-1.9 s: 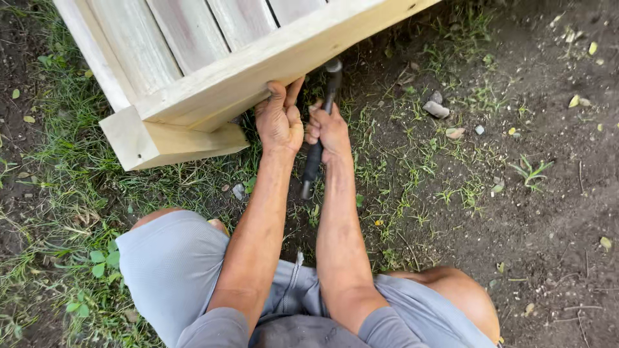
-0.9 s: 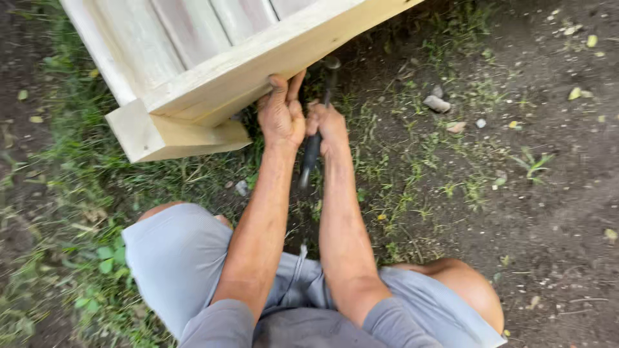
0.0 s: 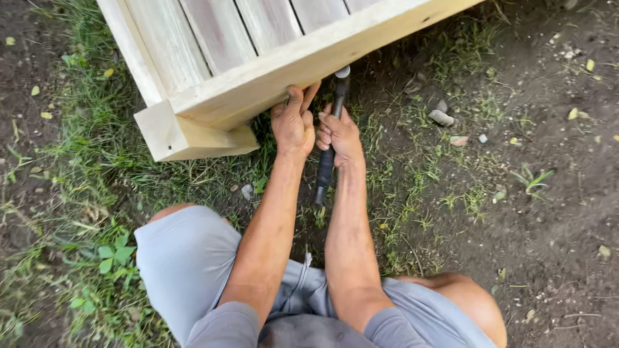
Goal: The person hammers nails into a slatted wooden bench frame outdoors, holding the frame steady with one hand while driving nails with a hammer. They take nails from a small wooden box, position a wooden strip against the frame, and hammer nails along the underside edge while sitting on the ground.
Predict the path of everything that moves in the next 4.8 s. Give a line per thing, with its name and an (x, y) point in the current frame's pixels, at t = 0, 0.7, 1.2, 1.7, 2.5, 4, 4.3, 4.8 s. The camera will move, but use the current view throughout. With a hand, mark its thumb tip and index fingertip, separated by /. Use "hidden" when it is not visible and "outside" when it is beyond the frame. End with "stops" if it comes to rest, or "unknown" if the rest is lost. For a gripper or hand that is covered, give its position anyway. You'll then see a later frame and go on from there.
claw hammer with black grip: (332, 132) (338, 126) (332, 131) (334, 129) (330, 133) (333, 131) (328, 130) (321, 140)
left hand: (294, 89)/(294, 78) (295, 90)/(295, 79) (295, 90)/(296, 79) (295, 91)/(296, 83) (295, 90)/(296, 80) (300, 89)/(300, 84) (287, 96)/(300, 99) (239, 120)/(262, 116)
right hand: (325, 116)/(327, 114) (328, 112)/(330, 109) (323, 116)/(325, 113) (327, 117)/(328, 115) (324, 114)/(325, 111) (328, 110)/(330, 108) (322, 114)/(324, 112) (339, 129)/(319, 127)

